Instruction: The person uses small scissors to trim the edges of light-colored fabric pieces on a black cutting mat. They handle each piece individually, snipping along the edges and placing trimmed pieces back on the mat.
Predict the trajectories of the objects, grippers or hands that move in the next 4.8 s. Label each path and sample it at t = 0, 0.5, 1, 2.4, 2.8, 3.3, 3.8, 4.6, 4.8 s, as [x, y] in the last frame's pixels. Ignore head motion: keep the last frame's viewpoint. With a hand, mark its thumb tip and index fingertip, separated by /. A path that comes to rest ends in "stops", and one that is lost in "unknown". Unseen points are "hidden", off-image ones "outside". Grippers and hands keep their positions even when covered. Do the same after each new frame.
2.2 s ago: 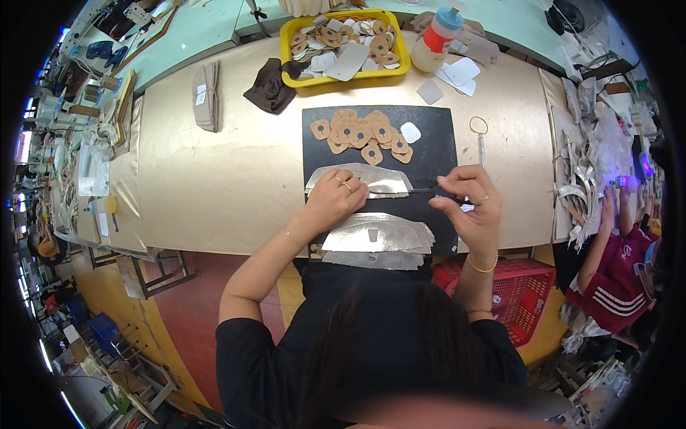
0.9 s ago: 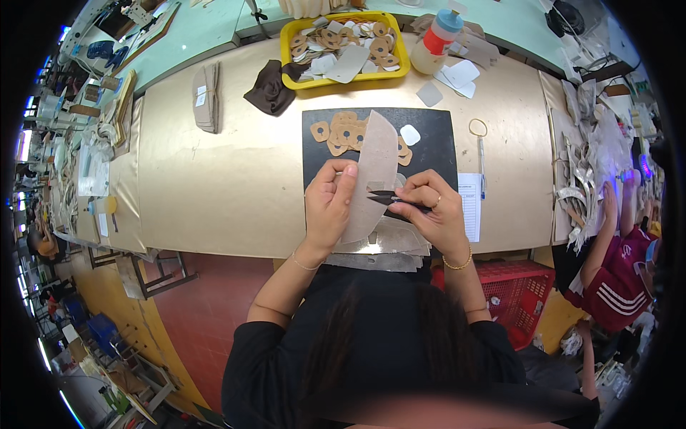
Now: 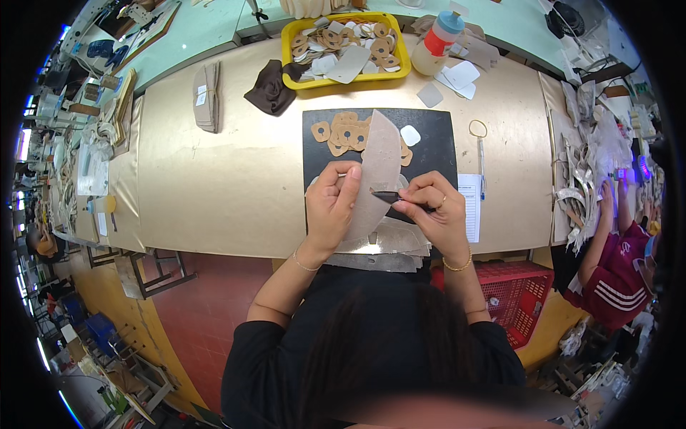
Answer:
small black thread snips with purple handle: [401, 199] [401, 199] [407, 195] [400, 193] [461, 156] [464, 144] [456, 147] [422, 162] [405, 175]
curved beige and silver fabric piece: [377, 178] [379, 178] [371, 191] [374, 196] [360, 207] [380, 234] stops
curved beige and silver fabric piece: hidden hidden hidden [313, 202] [313, 202] [313, 202] [339, 203] stops
left hand: [355, 170]/[362, 170] [358, 170]/[364, 169] [362, 171]/[359, 174] [373, 176]/[366, 182] [378, 189]/[372, 184] [403, 248]/[395, 243] [383, 195]/[380, 181] [380, 187]/[374, 184] [377, 174]/[373, 172]
right hand: [395, 207]/[404, 198] [395, 205]/[403, 197] [399, 202]/[410, 193] [402, 200]/[410, 194] [454, 162]/[459, 156] [459, 152]/[462, 139] [455, 151]/[451, 137] [412, 158]/[406, 155] [397, 172]/[388, 166]

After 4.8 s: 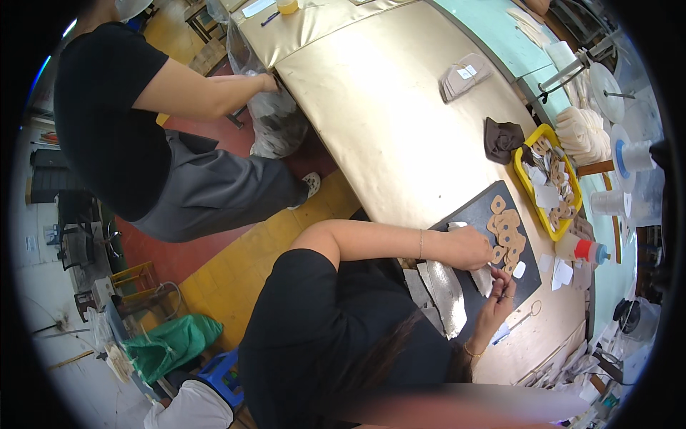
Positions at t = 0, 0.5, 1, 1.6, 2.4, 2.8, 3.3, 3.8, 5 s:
small black thread snips with purple handle: [499, 286] [470, 277] [513, 286] [505, 278] [499, 282] [499, 282] [502, 282] [502, 280] [513, 291]
curved beige and silver fabric piece: [479, 265] [494, 206] [502, 263] [505, 256] [508, 259] [510, 260] [510, 260] [510, 262] [513, 255]
left hand: [480, 262]/[478, 257] [493, 197]/[492, 199] [493, 272]/[494, 265] [489, 264]/[496, 253] [483, 264]/[498, 244] [484, 265]/[500, 246] [489, 265]/[503, 247] [490, 267]/[502, 248] [499, 257]/[495, 258]
right hand: [499, 280]/[498, 270] [472, 280]/[474, 258] [516, 274]/[515, 259] [498, 278]/[506, 272] [492, 279]/[499, 278] [494, 279]/[500, 279] [496, 282]/[501, 281] [498, 281]/[502, 280] [524, 296]/[523, 274]

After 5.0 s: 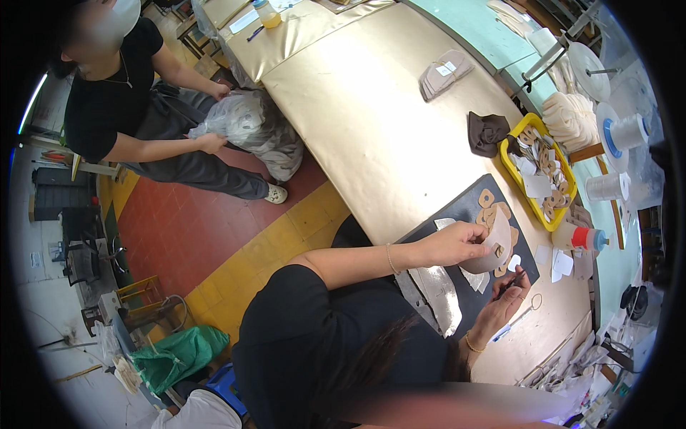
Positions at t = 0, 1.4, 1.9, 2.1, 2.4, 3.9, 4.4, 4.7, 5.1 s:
small black thread snips with purple handle: [508, 285] [490, 276] [489, 275] [494, 277] [508, 274] [494, 289] [506, 279] [497, 273] [492, 277]
curved beige and silver fabric piece: [495, 246] [489, 251] [492, 255] [491, 253] [490, 245] [473, 284] [491, 239] [487, 253] [481, 259]
left hand: [489, 251]/[486, 252] [479, 253]/[480, 254] [478, 258]/[478, 261] [485, 258]/[483, 261] [483, 255]/[491, 241] [468, 293]/[466, 284] [482, 252]/[488, 245] [476, 264]/[481, 257] [475, 268]/[480, 261]
right hand: [519, 289]/[517, 267] [479, 276]/[494, 270] [483, 276]/[494, 274] [488, 275]/[496, 274] [501, 271]/[509, 270] [492, 282]/[492, 277] [495, 276]/[507, 270] [486, 273]/[500, 269] [483, 277]/[496, 275]

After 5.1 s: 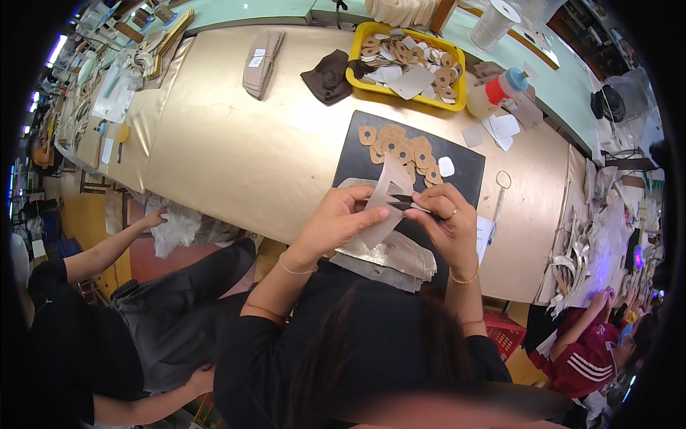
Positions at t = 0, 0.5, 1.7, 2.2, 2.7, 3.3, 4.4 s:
small black thread snips with purple handle: [416, 206] [467, 216] [557, 334] [527, 246] [523, 250] [496, 235] [455, 215]
curved beige and silver fabric piece: [387, 201] [394, 194] [341, 188] [342, 195] [400, 256] [387, 246] [387, 246]
curved beige and silver fabric piece: [360, 186] [360, 186] [360, 186] [360, 186] [360, 186] [394, 199] [360, 160]
left hand: [388, 213]/[394, 200] [390, 218]/[398, 199] [320, 195]/[316, 185] [323, 225]/[331, 209] [413, 282]/[425, 247] [390, 223]/[392, 200] [333, 156]/[341, 149]
right hand: [406, 213]/[418, 202] [457, 221]/[457, 202] [530, 365]/[500, 331] [538, 244]/[547, 199] [532, 245]/[542, 212] [482, 221]/[488, 205] [432, 202]/[433, 184]

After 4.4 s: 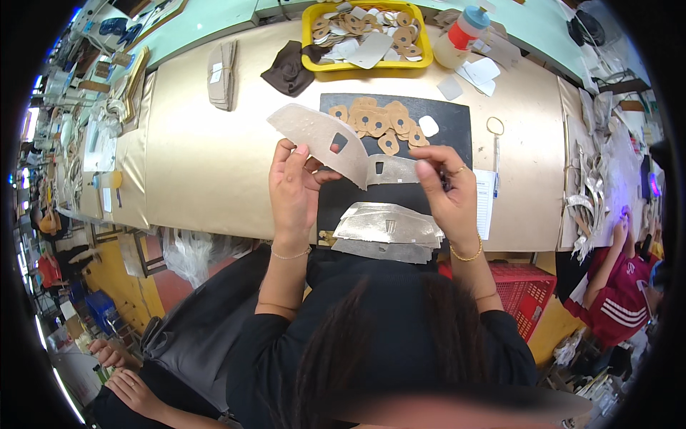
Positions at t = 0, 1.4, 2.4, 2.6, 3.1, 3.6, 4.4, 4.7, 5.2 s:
small black thread snips with purple handle: [443, 175] [463, 177] [482, 172] [482, 174] [463, 181] [418, 178] [420, 185] [418, 184] [415, 197]
curved beige and silver fabric piece: [325, 143] [437, 150] [450, 146] [451, 146] [420, 152] [376, 140] [383, 149] [385, 175] [384, 192]
left hand: [301, 146]/[309, 136] outside [473, 340]/[467, 308] [500, 330]/[495, 285] [405, 176]/[406, 172] [376, 170]/[382, 169] [379, 179]/[384, 184] [370, 188]/[381, 169] [372, 209]/[384, 192]
right hand: [414, 166]/[411, 147] [436, 166]/[429, 166] [464, 158]/[458, 153] [464, 158]/[456, 153] [430, 174]/[428, 158] [402, 187]/[416, 165] [407, 189]/[418, 179] [414, 194]/[430, 180] [411, 212]/[422, 194]

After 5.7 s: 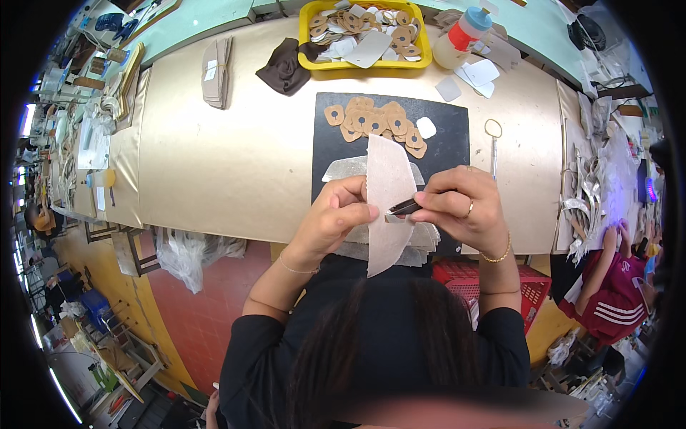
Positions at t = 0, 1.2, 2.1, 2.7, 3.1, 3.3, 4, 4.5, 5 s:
small black thread snips with purple handle: [414, 205] [416, 213] [428, 189] [429, 187] [423, 195] [423, 197] [423, 203] [422, 202] [446, 199]
curved beige and silver fabric piece: [390, 204] [394, 207] [375, 179] [378, 178] [371, 193] [370, 190] [372, 191] [374, 192] [378, 189]
left hand: [374, 211]/[392, 199] [380, 221]/[404, 202] [380, 212]/[382, 170] [381, 212]/[390, 164] [378, 212]/[370, 179] [373, 201]/[361, 181] [375, 204]/[361, 182] [381, 209]/[367, 183] [383, 199]/[369, 178]
right hand: [412, 219]/[424, 201] [415, 226]/[426, 208] [409, 198]/[431, 185] [416, 194]/[436, 189] [413, 205]/[432, 197] [412, 205]/[433, 197] [414, 213]/[433, 203] [413, 215]/[433, 201] [428, 207]/[448, 198]

